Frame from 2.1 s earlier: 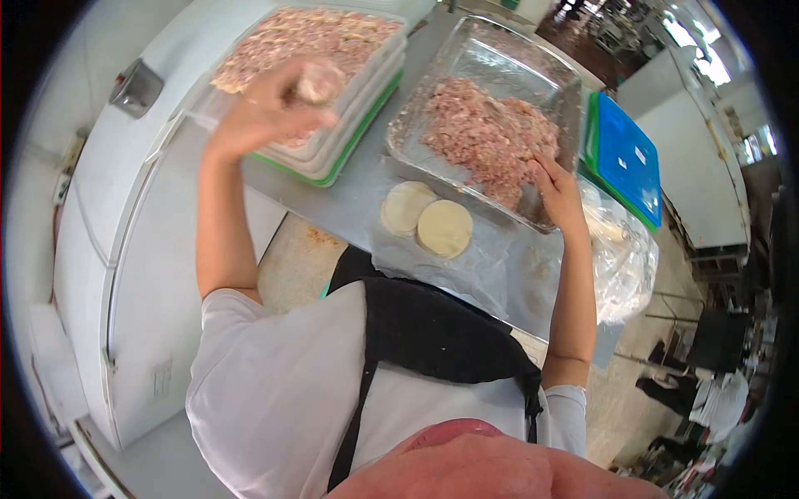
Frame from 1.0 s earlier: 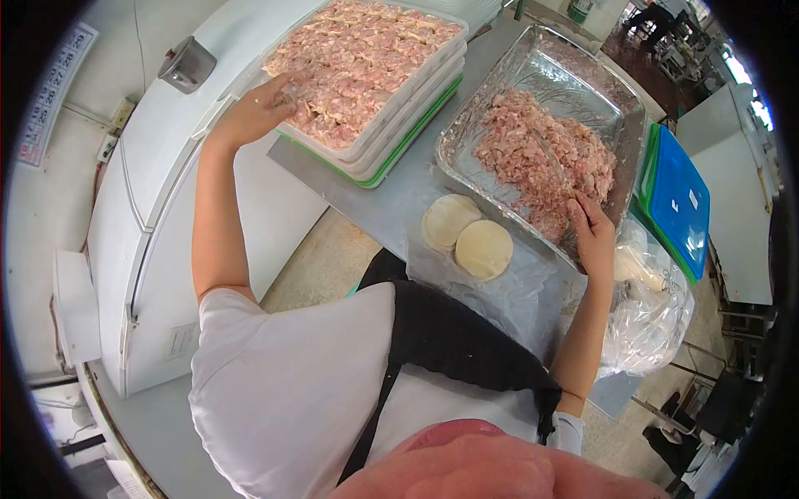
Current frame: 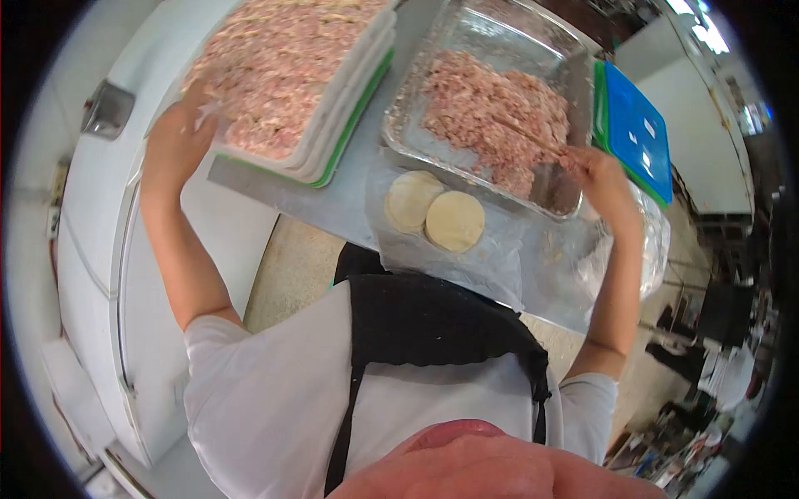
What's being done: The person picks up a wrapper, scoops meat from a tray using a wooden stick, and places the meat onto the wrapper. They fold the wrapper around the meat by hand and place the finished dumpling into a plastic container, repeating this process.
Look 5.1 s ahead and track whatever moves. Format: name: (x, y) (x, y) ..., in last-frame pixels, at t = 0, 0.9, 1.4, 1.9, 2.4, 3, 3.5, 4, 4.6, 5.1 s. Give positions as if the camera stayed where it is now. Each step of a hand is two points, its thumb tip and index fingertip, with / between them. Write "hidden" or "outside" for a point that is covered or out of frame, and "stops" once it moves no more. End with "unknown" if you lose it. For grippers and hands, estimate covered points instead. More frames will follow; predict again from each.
wooden stick: (534, 140) (538, 173) (579, 214) stops
stack of round wrappers: (413, 201) (413, 201) (412, 189) (517, 143) (519, 170) (538, 190) (471, 201) (488, 179) (440, 224) (446, 225)
left hand: (220, 114)/(218, 69) (456, 235)/(472, 210) (397, 206)/(397, 186) (501, 167)/(509, 121) (488, 112)/(556, 151) (500, 122)/(563, 162) (470, 115)/(541, 152) (438, 111)/(512, 145) (426, 206)/(429, 190) (443, 247)/(453, 226)
right hand: (568, 156)/(566, 142) (555, 178)/(560, 178) (455, 258)/(455, 250) (524, 145)/(530, 110) (535, 158)/(536, 136) (528, 186)/(533, 149) (502, 182)/(509, 153) (489, 164)/(498, 136) (509, 203)/(501, 186) (505, 222)/(503, 201)

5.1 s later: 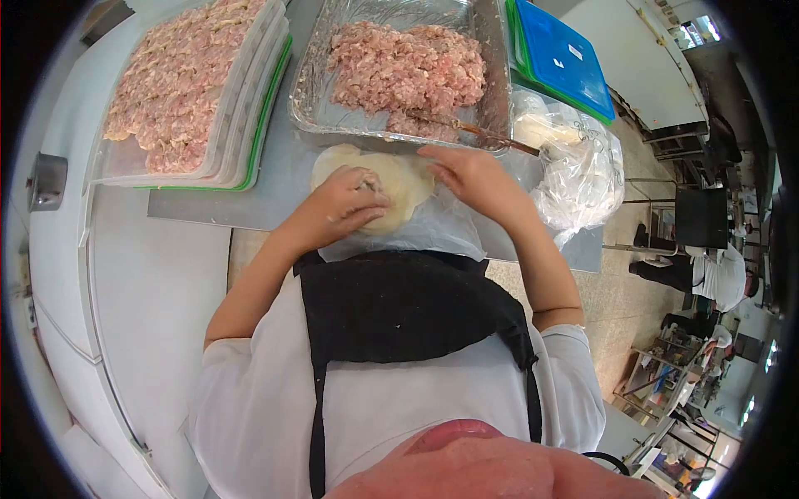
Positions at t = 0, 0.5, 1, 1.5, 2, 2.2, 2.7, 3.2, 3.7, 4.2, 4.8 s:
wooden stick: (481, 132) (459, 111) (438, 106) (440, 114) (354, 121) (368, 117) (444, 87) (437, 91) (404, 78) (464, 79) (423, 96)
round dumpling wrapper: hidden hidden (341, 168) (337, 154) (342, 177) (362, 159) (378, 117) (341, 82) (350, 71) (359, 46) (320, 49)
round dumpling wrapper: hidden hidden hidden hidden hidden hidden (386, 141) (424, 126) (433, 107) stops
left hand: (377, 211)/(382, 187) (361, 183)/(362, 167) (355, 164)/(355, 155) (320, 152)/(330, 135) (332, 185)/(344, 166) (354, 164)/(364, 144) (371, 97)/(385, 91) (311, 69)/(330, 54) (291, 42)/(347, 36) (326, 20)/(352, 19) (344, 64)/(323, 34)
right hand: (434, 170)/(427, 149) (488, 116)/(481, 110) (458, 108)/(466, 107) (466, 107)/(474, 112) (377, 124)/(387, 126) (386, 117)/(388, 119) (446, 108)/(439, 104) (432, 116)/(432, 109) (446, 107)/(450, 97) (474, 88)/(467, 79) (438, 101)/(459, 106)

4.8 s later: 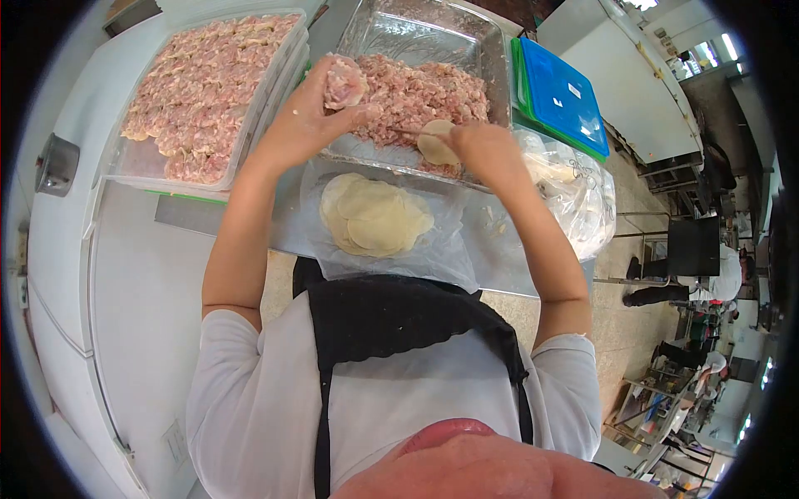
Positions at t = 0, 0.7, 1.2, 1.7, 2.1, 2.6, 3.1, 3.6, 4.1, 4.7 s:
wooden stick: (431, 133) (429, 136) (432, 108) (417, 122) (432, 120) (446, 122) (448, 115) (455, 106) (520, 105) (496, 86)
round dumpling wrapper: (343, 82) (374, 122) (371, 99) (375, 109) (368, 114) (218, 106) (155, 147) (161, 143) hidden hidden
round dumpling wrapper: (438, 142) (438, 142) (438, 142) (438, 142) (438, 142) (438, 142) (438, 142) (438, 142) (458, 148) (401, 88)
left hand: (365, 100)/(347, 69) (393, 149)/(394, 112) (398, 113)/(390, 104) (396, 134)/(406, 88) (393, 137)/(385, 108) (235, 130)/(226, 79) (155, 163)/(142, 115) (156, 158)/(153, 125) (455, 145)/(461, 130) (383, 63)/(397, 61)
right hand: (445, 139)/(463, 144) (470, 146)/(466, 134) (463, 127)/(466, 113) (458, 147)/(454, 132) (479, 145)/(476, 130) (465, 143)/(463, 132) (460, 132)/(460, 123) (472, 130)/(471, 122) (522, 116)/(504, 112) (497, 121)/(486, 116)

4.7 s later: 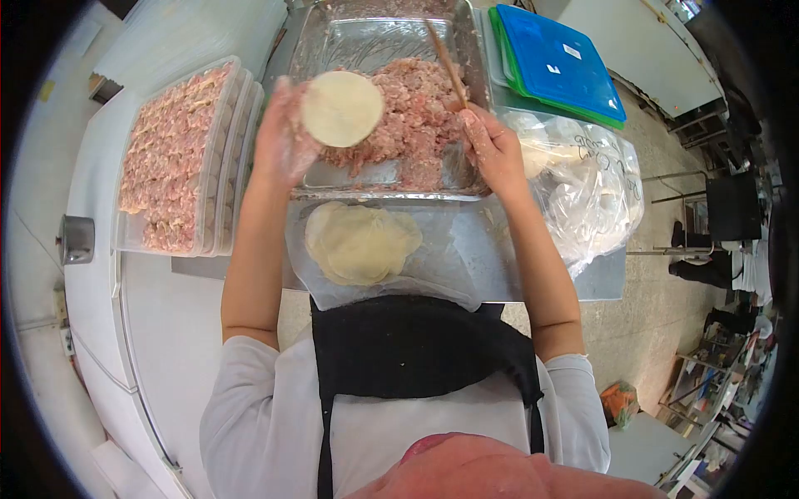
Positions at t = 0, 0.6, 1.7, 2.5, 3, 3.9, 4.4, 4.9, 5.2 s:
wooden stick: (451, 72) (374, 186) (376, 143) (390, 129) (421, 173) (399, 116) (418, 109) (390, 151) (394, 125)
round dumpling wrapper: (342, 109) (258, 153) (285, 145) (316, 118) (279, 126) (339, 111) (340, 98) (337, 144) (342, 123)
left hand: (308, 92)/(327, 82) (229, 151)/(237, 134) (250, 140)/(256, 114) (252, 108)/(301, 87) (223, 124)/(257, 101) (281, 83)/(327, 75) (308, 86)/(337, 68) (353, 155)/(353, 118) (361, 138)/(358, 109)
right hand: (461, 115)/(450, 111) (396, 183)/(415, 177) (394, 152)/(401, 152) (412, 149)/(413, 127) (449, 173)/(464, 176) (442, 141)/(434, 125) (466, 147)/(455, 111) (433, 165)/(423, 141) (448, 143)/(433, 124)

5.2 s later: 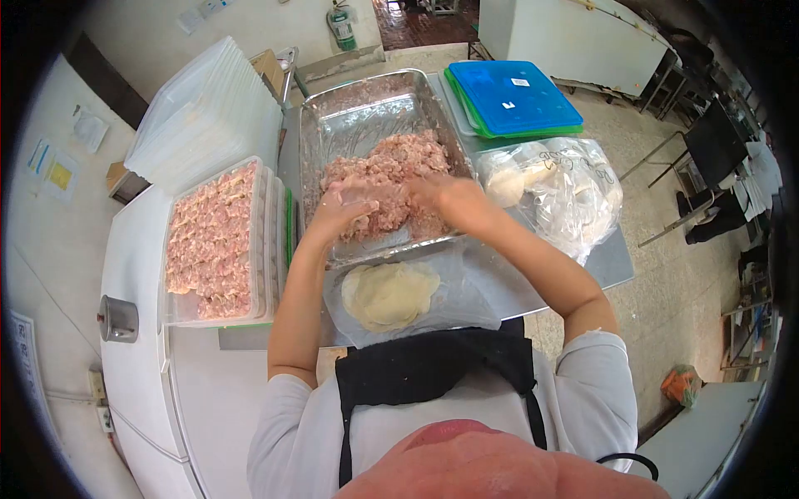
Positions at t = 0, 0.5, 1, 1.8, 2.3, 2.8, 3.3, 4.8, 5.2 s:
wooden stick: (393, 191) (411, 209) (436, 187) (412, 196) (415, 184) (407, 193) (403, 192) (425, 234) (415, 219)
round dumpling wrapper: (353, 200) (369, 207) (343, 206) (344, 216) (163, 265) (182, 299) (187, 286) hidden hidden
left hand: (371, 207)/(364, 186) (384, 216)/(383, 185) (364, 213)/(357, 183) (369, 225)/(356, 191) (183, 274)/(169, 254) (188, 305)/(160, 272) (195, 291)/(175, 256) (364, 296)/(369, 284) (367, 287)/(366, 277)
right hand: (436, 194)/(422, 183) (437, 213)/(425, 200) (460, 192)/(459, 178) (449, 205)/(442, 188) (422, 191)/(419, 178) (419, 195)/(420, 186) (418, 195)/(421, 186) (440, 229)/(453, 222) (434, 204)/(441, 203)

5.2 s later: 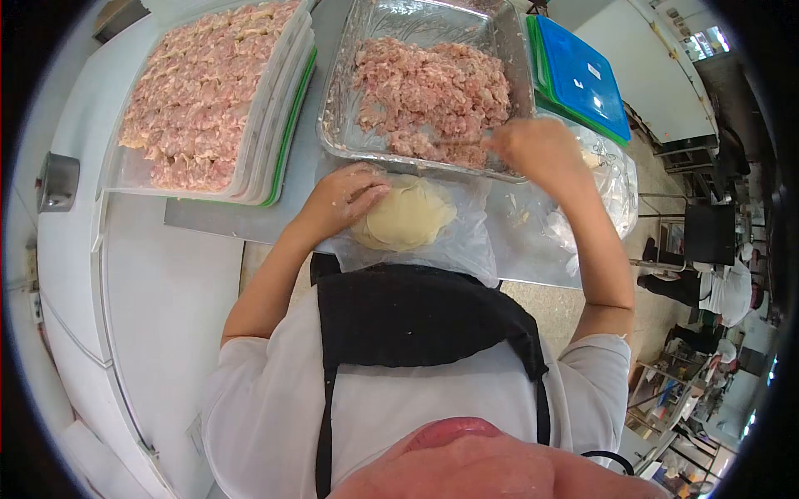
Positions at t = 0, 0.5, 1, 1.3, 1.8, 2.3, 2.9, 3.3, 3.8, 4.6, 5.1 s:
wooden stick: (472, 142) (434, 132) (474, 130) (456, 153) (467, 102) (473, 117) (447, 94) (445, 66) (422, 117) (447, 112) (470, 99)
round dumpling wrapper: hidden hidden (392, 196) (401, 183) (406, 149) (366, 107) (385, 85) (362, 66) (382, 105) (412, 97) (389, 79)
left hand: (383, 193)/(384, 181) (388, 186)/(389, 178) (392, 187)/(396, 179) (392, 167)/(399, 161) (400, 131)/(404, 128) (342, 83)/(365, 74) (330, 49)/(390, 50) (315, 35)/(359, 29) (397, 130)/(408, 87) (437, 123)/(449, 79) (411, 101)/(401, 57)
right hand: (503, 138)/(509, 141) (450, 133)/(456, 139) (483, 129)/(489, 129) (475, 162)/(475, 159) (467, 128)/(463, 117) (483, 145)/(485, 150) (503, 129)/(493, 109) (485, 95)/(478, 79) (477, 142)/(470, 124) (493, 146)/(482, 132) (510, 116)/(511, 107)

